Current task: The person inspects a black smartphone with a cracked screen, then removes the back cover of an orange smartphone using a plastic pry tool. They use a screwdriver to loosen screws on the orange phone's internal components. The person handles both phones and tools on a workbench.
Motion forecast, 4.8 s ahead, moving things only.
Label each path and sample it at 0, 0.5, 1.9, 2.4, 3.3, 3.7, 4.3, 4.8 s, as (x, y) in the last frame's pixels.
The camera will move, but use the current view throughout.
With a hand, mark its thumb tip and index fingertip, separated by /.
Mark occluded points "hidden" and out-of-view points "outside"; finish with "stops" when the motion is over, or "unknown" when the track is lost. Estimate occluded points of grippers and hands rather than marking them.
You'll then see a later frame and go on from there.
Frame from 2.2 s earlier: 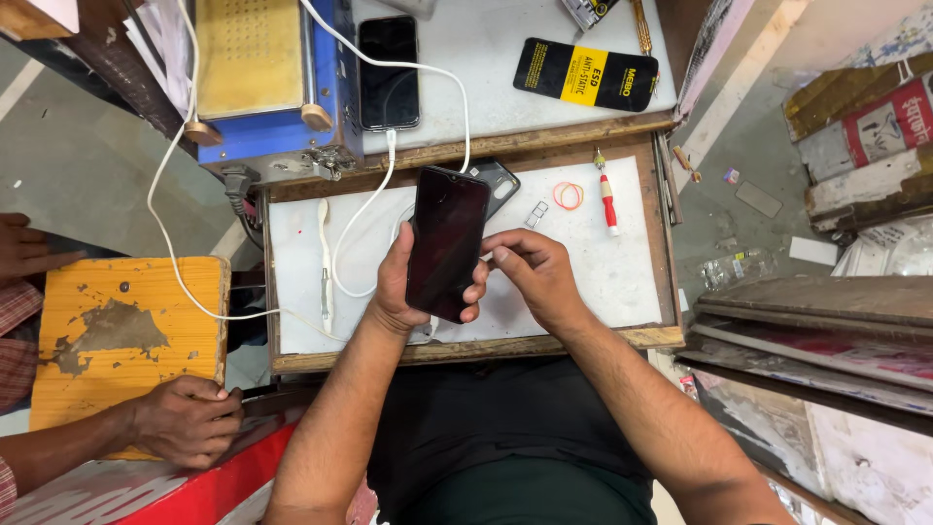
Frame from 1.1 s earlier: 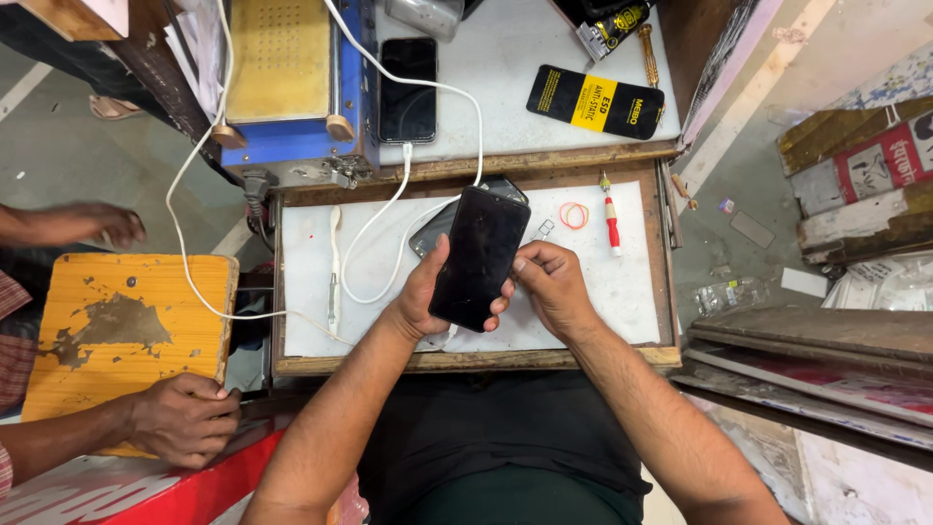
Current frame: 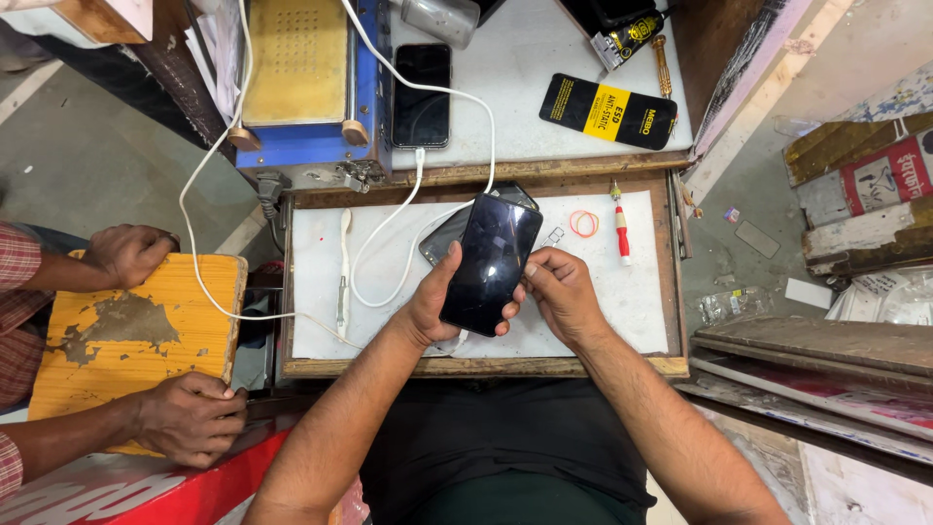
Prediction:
black smartphone with cracked screen: (491, 264) (489, 189) (432, 171) (438, 146) (395, 178) (394, 207) (373, 236) (393, 213)
left hand: (451, 237)/(518, 261) (448, 145)/(516, 173) (383, 131)/(445, 157) (390, 100)/(452, 128) (336, 143)/(401, 166) (336, 178)/(395, 198) (303, 221)/(371, 233) (341, 191)/(394, 207)
right hand: (528, 265)/(523, 272) (526, 183)/(520, 193) (458, 166)/(454, 172) (466, 140)/(461, 148) (421, 175)/(415, 179) (374, 225)/(367, 207) (374, 255)/(365, 244) (445, 212)/(443, 205)

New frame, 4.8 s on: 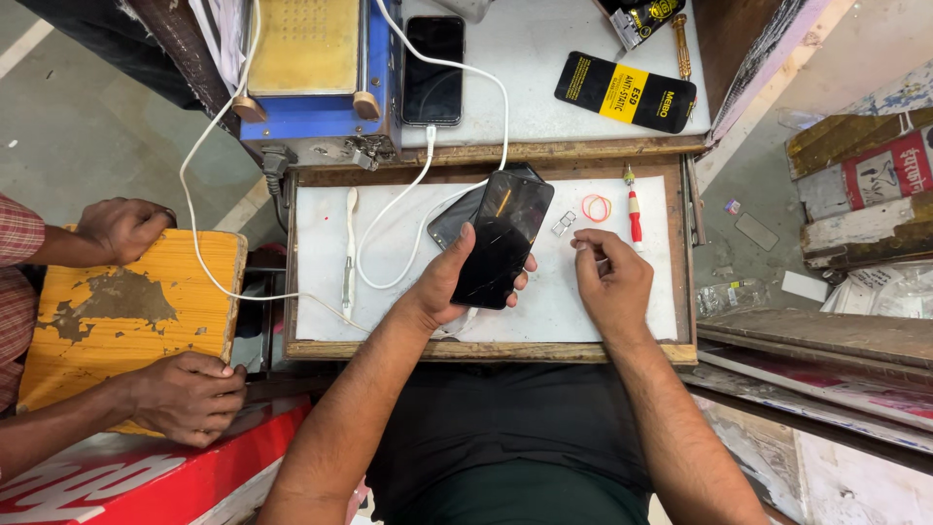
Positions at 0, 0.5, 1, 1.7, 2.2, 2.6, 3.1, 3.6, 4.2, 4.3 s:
black smartphone with cracked screen: (503, 241) (521, 235) (517, 256) (546, 311) (543, 298) stops
dark grey phone back cover: (458, 219) (458, 219) (458, 219) (458, 219) (458, 219) (458, 219) (458, 219) (458, 219) (535, 243) (531, 247)
white charging cable: (201, 262) (201, 262) (201, 262) (201, 262) (259, 287) (257, 279) stops
left hand: (462, 219)/(524, 239) (498, 215)/(553, 230) (497, 259)/(545, 268) (580, 357)/(581, 315) (501, 329)/(497, 314) (499, 324)/(496, 310) (504, 294)/(498, 281) (530, 266)/(533, 258) (533, 270)/(532, 265) (530, 271)/(531, 268)
right hand: (583, 244)/(581, 234) (594, 241)/(590, 231) (586, 273)/(582, 258) (649, 276)/(625, 253) (618, 255)/(599, 234) (617, 250)/(598, 231) (623, 257)/(602, 240) (602, 243)/(597, 233) (587, 244)/(586, 230) (585, 247)/(585, 232)

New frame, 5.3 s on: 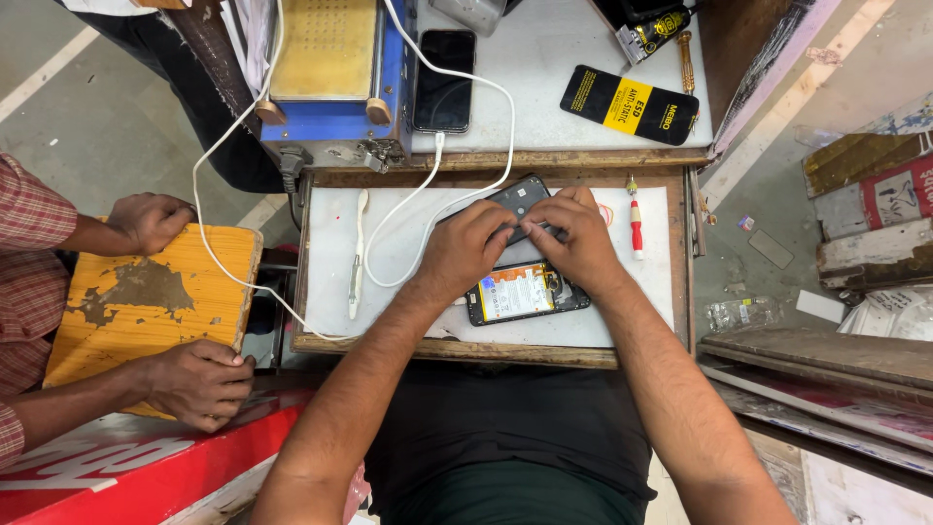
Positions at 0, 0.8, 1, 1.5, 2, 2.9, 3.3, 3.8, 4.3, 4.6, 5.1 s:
left hand: (514, 235)/(511, 218) (518, 226)/(516, 219) (511, 227)/(511, 222) (517, 229)/(521, 226) (511, 232)/(515, 232) (464, 215)/(462, 207) (484, 211)/(476, 207) (501, 186)/(492, 180) (529, 206)/(521, 197) (540, 207)/(537, 193) (548, 215)/(545, 206)
right hand: (523, 231)/(525, 221) (525, 224)/(525, 215) (539, 208)/(537, 201) (546, 211)/(542, 201) (549, 214)/(534, 204) (535, 240)/(524, 227) (536, 234)/(526, 223) (536, 212)/(528, 189) (536, 199)/(540, 192) (547, 193)/(550, 190) (554, 201)/(559, 202)

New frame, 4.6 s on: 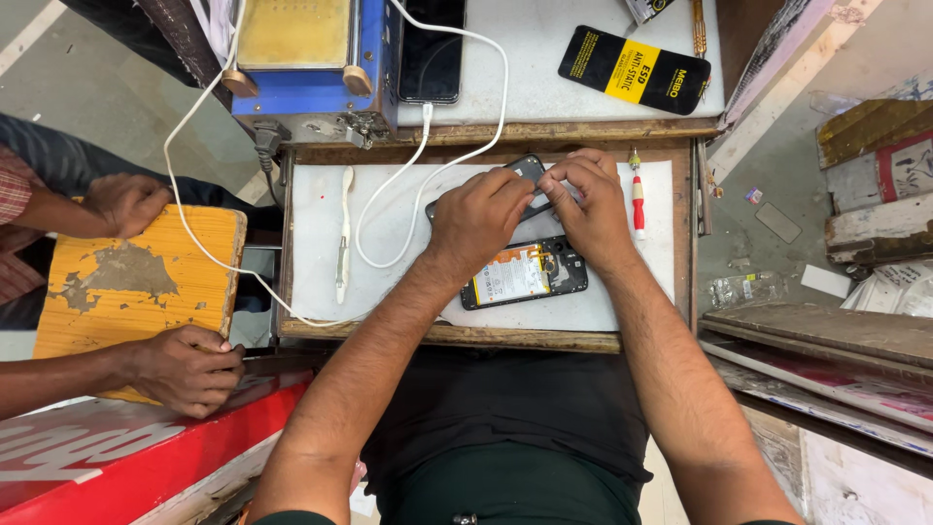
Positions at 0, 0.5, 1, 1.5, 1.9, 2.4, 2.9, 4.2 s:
black smartphone with cracked screen: (523, 273) (523, 273) (523, 273) (523, 273) (523, 273) (523, 273) (519, 267) (488, 297)
left hand: (532, 202)/(527, 187) (541, 211)/(537, 201) (531, 228)/(536, 220) (525, 231)/(541, 223) (488, 262)/(489, 248) (452, 307)/(450, 294) (464, 298)/(459, 257) (461, 273)/(491, 269)
right hand: (540, 185)/(544, 182) (549, 194)/(555, 195) (572, 220)/(555, 217) (571, 221)/(556, 217) (567, 224)/(552, 219) (552, 223)/(536, 216) (830, 247)/(856, 221) (514, 267)/(498, 257)

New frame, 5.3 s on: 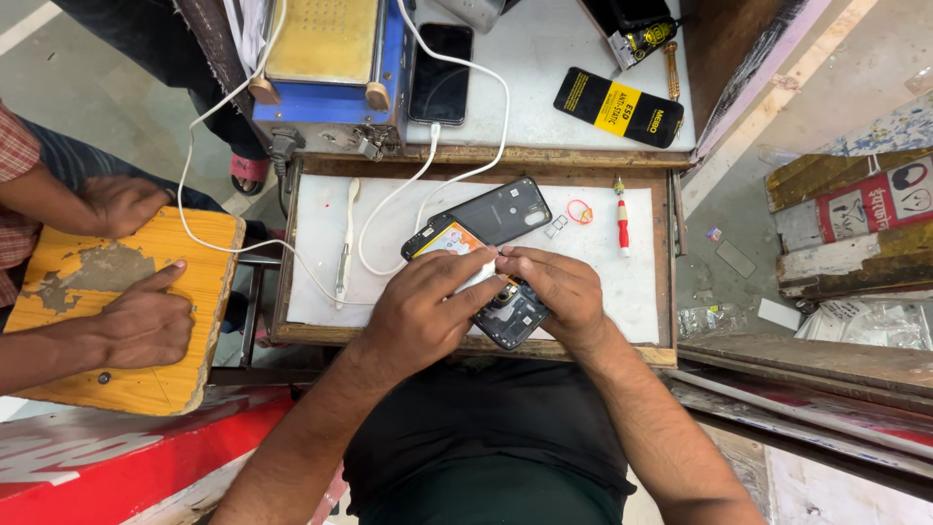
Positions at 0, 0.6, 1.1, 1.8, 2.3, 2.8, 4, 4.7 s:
black smartphone with cracked screen: (478, 283) (423, 237) (467, 221) (489, 225) (492, 227) (497, 233) (509, 254) (485, 256)
dark grey phone back cover: (490, 217) (490, 217) (501, 220) hidden hidden hidden (507, 252) (480, 253)
left hand: (469, 299)/(502, 272) (423, 229)/(430, 211) (475, 209)/(480, 198) (515, 212)/(511, 197) (516, 218)/(513, 176) (525, 243)/(509, 187) (523, 258)/(510, 242) (493, 268)/(482, 251)
right hand: (499, 292)/(518, 256) (540, 215)/(547, 171) (540, 203)/(547, 192) (558, 203)/(551, 191) (548, 201)/(547, 185) (542, 211)/(543, 187) (532, 250)/(529, 235) (507, 262)/(497, 242)

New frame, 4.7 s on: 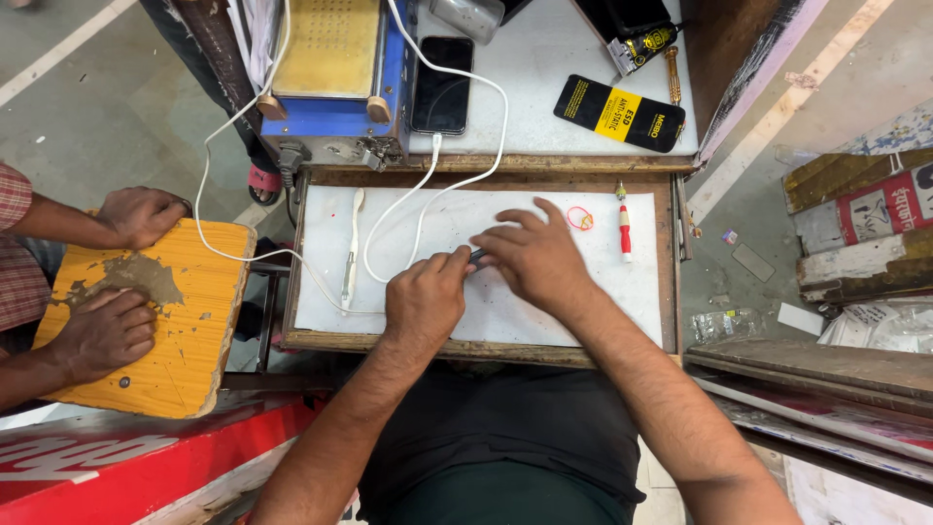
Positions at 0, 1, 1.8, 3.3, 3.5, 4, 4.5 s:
black smartphone with cracked screen: (477, 258) (450, 259) (474, 239) (476, 240) (499, 248) (509, 247) (511, 254)
dark grey phone back cover: (477, 255) (450, 256) (474, 238) (477, 238) (500, 245) (509, 243) (511, 250)
left hand: (473, 269)/(462, 252) (441, 257)/(435, 244) (466, 241)/(462, 225) (461, 257)/(455, 239) (477, 261)/(475, 236) (489, 262)/(482, 232) (465, 254)/(462, 243)
right hand: (487, 262)/(476, 242) (461, 251)/(446, 235) (484, 238)/(477, 223) (805, 323)/(837, 298) (563, 304)/(587, 251) (536, 248)/(539, 225) (550, 261)/(558, 249)

